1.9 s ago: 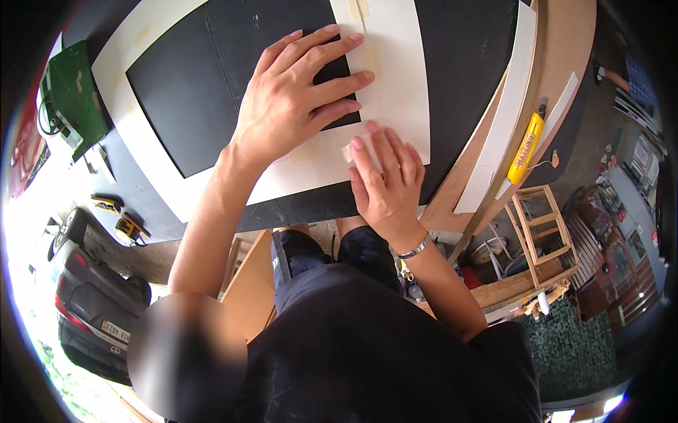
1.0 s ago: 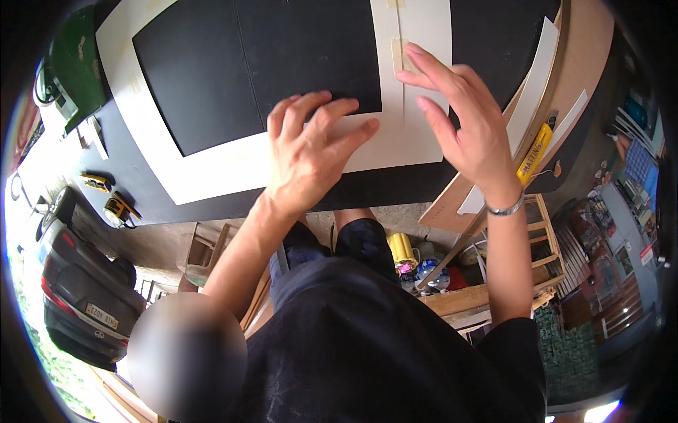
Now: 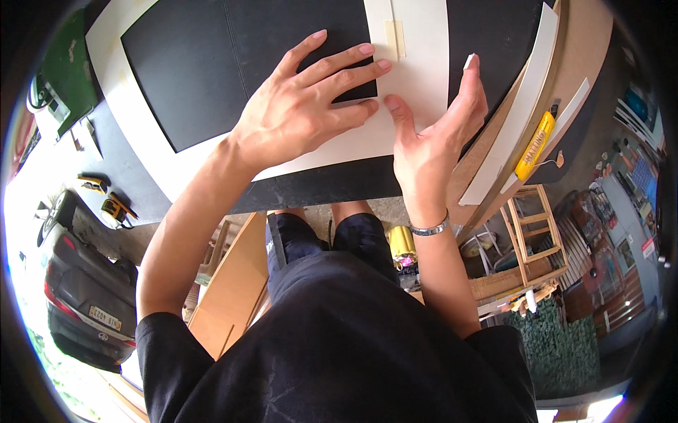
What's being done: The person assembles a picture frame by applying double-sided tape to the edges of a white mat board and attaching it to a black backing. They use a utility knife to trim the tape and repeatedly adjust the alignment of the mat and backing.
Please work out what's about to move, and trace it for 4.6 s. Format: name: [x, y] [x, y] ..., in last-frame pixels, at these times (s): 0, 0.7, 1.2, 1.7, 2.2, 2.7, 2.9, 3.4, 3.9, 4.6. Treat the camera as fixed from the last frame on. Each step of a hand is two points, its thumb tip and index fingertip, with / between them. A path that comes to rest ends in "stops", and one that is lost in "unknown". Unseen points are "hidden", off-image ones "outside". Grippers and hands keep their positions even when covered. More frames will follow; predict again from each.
small piece of tape: [469, 61] [422, 105] [396, 103] [393, 105] [390, 107] [401, 105] [398, 104] [398, 103] [402, 103] [405, 116]
left hand: [351, 122]/[372, 107] [353, 121]/[377, 107] [355, 115]/[373, 108] [353, 117]/[371, 108] [353, 115]/[372, 107] [358, 114]/[388, 101] [357, 113]/[395, 100] [361, 113]/[394, 97] [356, 110]/[402, 92] [362, 112]/[389, 95]
right hand: [390, 93]/[473, 58] [431, 109]/[438, 85] [406, 86]/[413, 81] [405, 86]/[413, 79] [396, 88]/[404, 80] [406, 102]/[431, 101] [411, 85]/[421, 89] [411, 91]/[421, 96] [415, 84]/[428, 94] [408, 93]/[420, 97]

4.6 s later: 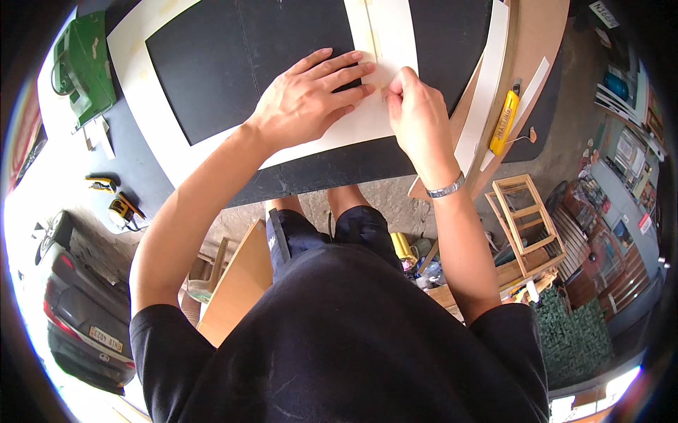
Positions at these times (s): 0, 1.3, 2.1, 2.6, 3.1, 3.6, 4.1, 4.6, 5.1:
white window mat board: [252, 51] [252, 51] [252, 51] [252, 51] [252, 51] [249, 45] [243, 50] [246, 53] [330, 38]
left hand: [350, 105]/[371, 90] [348, 101]/[368, 63] [349, 104]/[374, 93] [352, 106]/[372, 92] [165, 145]/[137, 143] [371, 169]/[369, 127] [350, 163]/[342, 124] [157, 122]/[148, 123] [126, 161]/[142, 143]
right hand: [386, 87]/[397, 89] [374, 78]/[384, 81] [388, 77]/[397, 80] [391, 84]/[404, 86] [396, 57]/[401, 56] [381, 35]/[394, 37] [400, 27]/[416, 23] [402, 33]/[415, 37] [544, 108]/[540, 95]

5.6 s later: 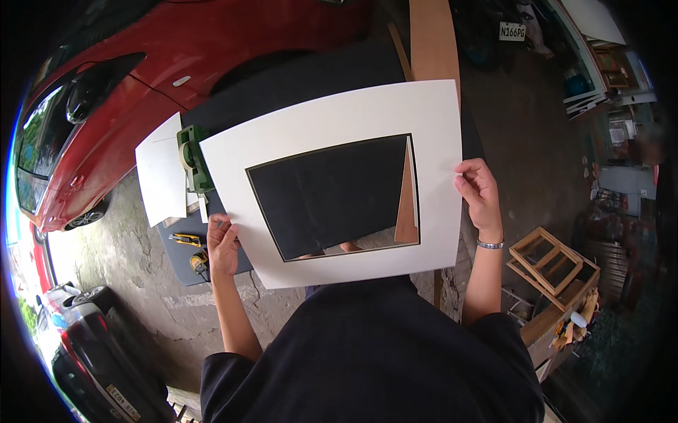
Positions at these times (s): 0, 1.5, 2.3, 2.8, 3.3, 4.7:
white window mat board: [337, 198] [390, 239] [421, 353] [455, 373] [391, 354] [278, 183]
stack of white sheets: [162, 172] [162, 172] [162, 172] [162, 172] [162, 172] [176, 171]
left hand: [234, 225]/[227, 217] [293, 188]/[304, 175] [432, 318]/[426, 318] [458, 381]/[456, 378] [304, 406]/[305, 399] [159, 212]/[159, 214]
right hand: [457, 176]/[457, 170] [469, 328]/[470, 319] outside outside outside [240, 224]/[246, 216]

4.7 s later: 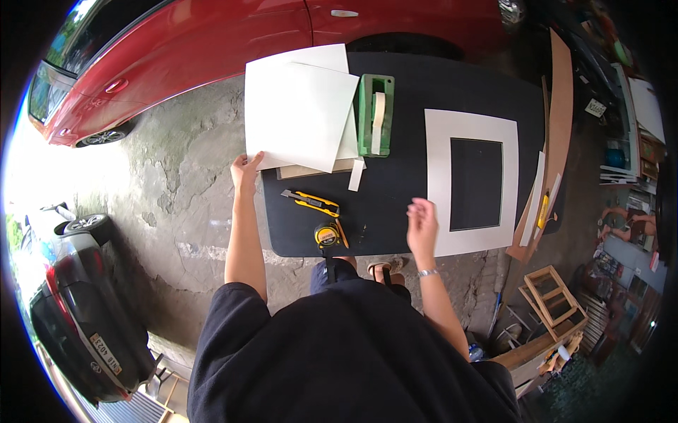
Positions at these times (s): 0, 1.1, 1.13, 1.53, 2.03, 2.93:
stack of white sheets: [299, 110] [239, 163] [238, 164] [233, 172] [307, 150] [388, 241]
beige artwork in plastic sleeve: [312, 169] [317, 127] [316, 127] [317, 123] [463, 116] [471, 224]
left hand: [260, 153]/[252, 154] [213, 226]/[212, 222] [212, 227]/[212, 223] [212, 236]/[212, 233] [262, 195]/[260, 198] [459, 287]/[470, 268]
right hand: [411, 207]/[416, 200] [340, 168]/[363, 166] [341, 167]/[363, 165] [356, 147]/[360, 145] [520, 197]/[519, 175] [495, 288]/[535, 269]

